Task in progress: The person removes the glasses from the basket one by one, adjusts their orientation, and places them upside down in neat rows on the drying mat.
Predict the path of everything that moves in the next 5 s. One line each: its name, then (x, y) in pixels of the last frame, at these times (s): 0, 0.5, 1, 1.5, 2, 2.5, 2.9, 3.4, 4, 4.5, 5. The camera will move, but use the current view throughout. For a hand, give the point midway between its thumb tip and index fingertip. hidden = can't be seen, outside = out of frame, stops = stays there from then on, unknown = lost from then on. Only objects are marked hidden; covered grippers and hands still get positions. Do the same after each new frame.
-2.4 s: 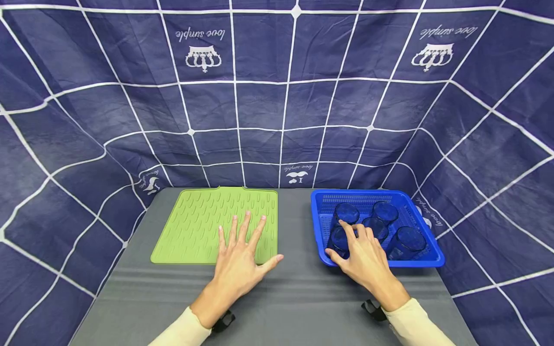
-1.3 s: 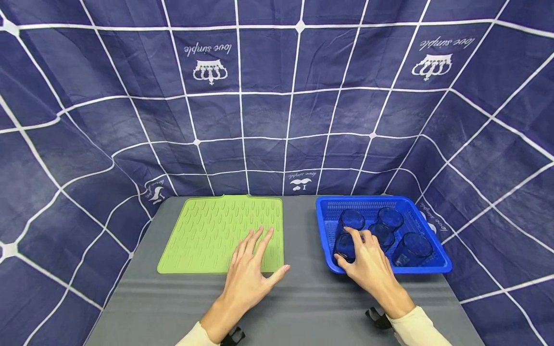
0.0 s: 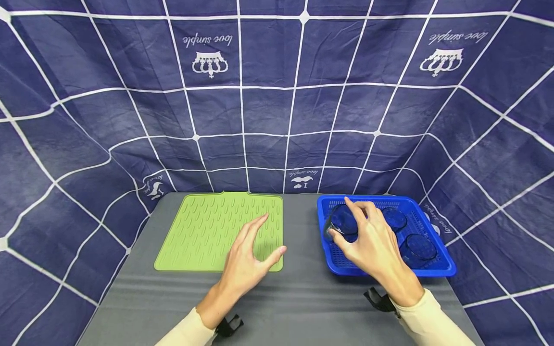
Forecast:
dark tinted drinking glass: (341, 224) (329, 216) (312, 215) (298, 214) (288, 214) (278, 213) (273, 213) (260, 211) (248, 207) (239, 205) (231, 201)
left hand: (273, 232) (274, 228) (272, 222) (272, 215) (268, 212) (260, 206) (255, 205) (244, 202) (232, 197) (224, 196) (216, 192)
right hand: (337, 217) (330, 208) (320, 208) (311, 209) (304, 210) (295, 211) (290, 212) (284, 213) (283, 212) (288, 211) (297, 210)

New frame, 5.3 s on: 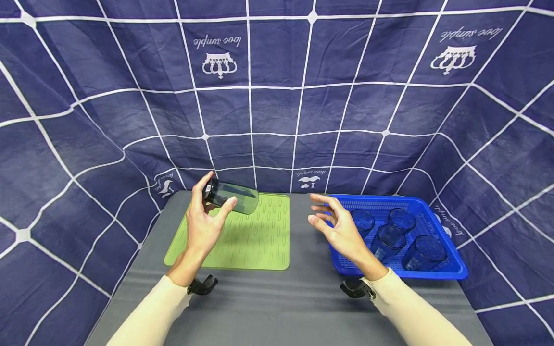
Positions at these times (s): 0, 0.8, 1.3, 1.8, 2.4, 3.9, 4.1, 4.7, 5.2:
dark tinted drinking glass: (231, 196) (216, 184) (204, 183) (203, 186) (205, 189) (205, 196) stops
left hand: (218, 186) (201, 174) (191, 173) (191, 177) (195, 180) (197, 187) stops
right hand: (307, 208) (318, 208) (331, 207) (341, 211) (354, 215) stops

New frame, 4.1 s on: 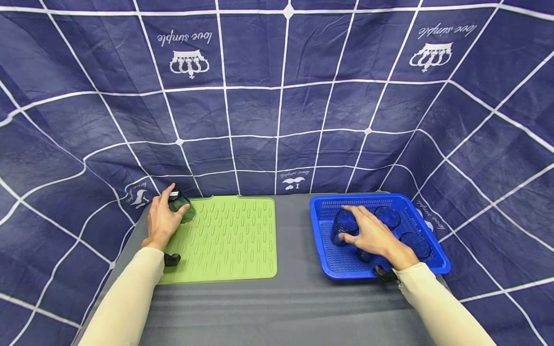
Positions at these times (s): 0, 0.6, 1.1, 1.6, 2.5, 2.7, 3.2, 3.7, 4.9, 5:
left hand: (173, 195) (174, 195) (173, 194) (174, 194) (172, 195) (173, 195) (173, 194) (169, 192) (185, 193) (187, 194)
right hand: (340, 222) (339, 220) (340, 220) (341, 221) (343, 220) (344, 218) (344, 214) (341, 211) (335, 212) (334, 213)

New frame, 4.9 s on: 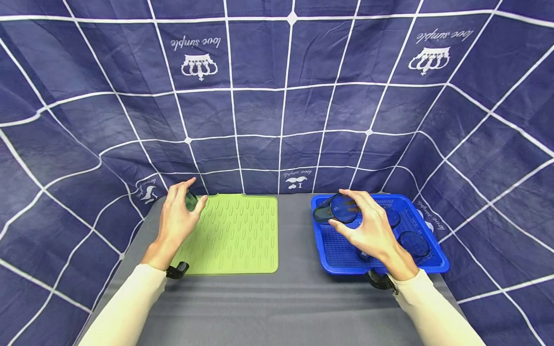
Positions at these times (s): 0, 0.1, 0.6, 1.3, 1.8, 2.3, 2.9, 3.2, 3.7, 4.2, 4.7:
dark tinted drinking glass: (336, 210) (334, 210) (328, 214) (313, 220) (307, 223) (302, 225) (296, 227) (292, 227) (287, 225) (281, 219) (279, 211)
left hand: (192, 188) (194, 189) (206, 197) (234, 210) (250, 219) (263, 226) (274, 231) (275, 231) (272, 229) (267, 220) (263, 208)
right hand: (334, 208) (333, 209) (328, 213) (317, 219) (312, 222) (308, 224) (303, 225) (303, 223) (302, 222) (297, 217) (294, 212)

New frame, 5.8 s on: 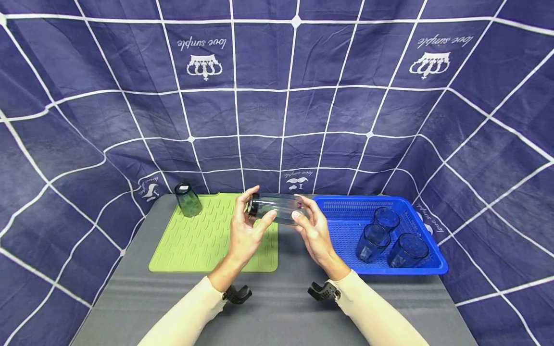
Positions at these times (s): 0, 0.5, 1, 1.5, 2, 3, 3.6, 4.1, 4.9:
dark tinted drinking glass: (275, 208) (272, 206) (267, 206) (262, 206) (255, 205) (235, 196) (229, 195) (226, 194) (225, 199)
left hand: (263, 202) (259, 200) (258, 200) (254, 199) (246, 197) (226, 188) (222, 185) stops
right hand: (292, 207) (292, 206) (293, 208) (296, 208) (301, 209) (318, 213) (330, 215) (338, 217) (352, 222)

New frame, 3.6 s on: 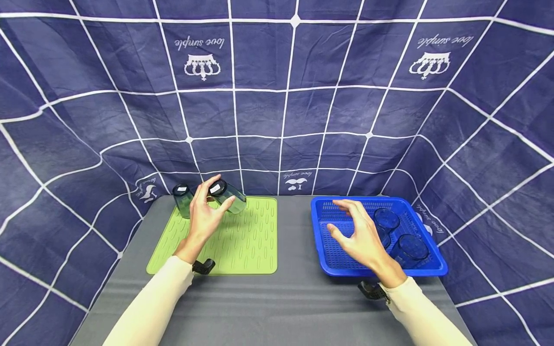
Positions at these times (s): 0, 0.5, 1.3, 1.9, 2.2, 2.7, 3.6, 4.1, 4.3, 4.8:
right hand: (330, 216) (338, 219) (352, 223) (356, 228) (357, 230) (360, 234) (363, 239) stops

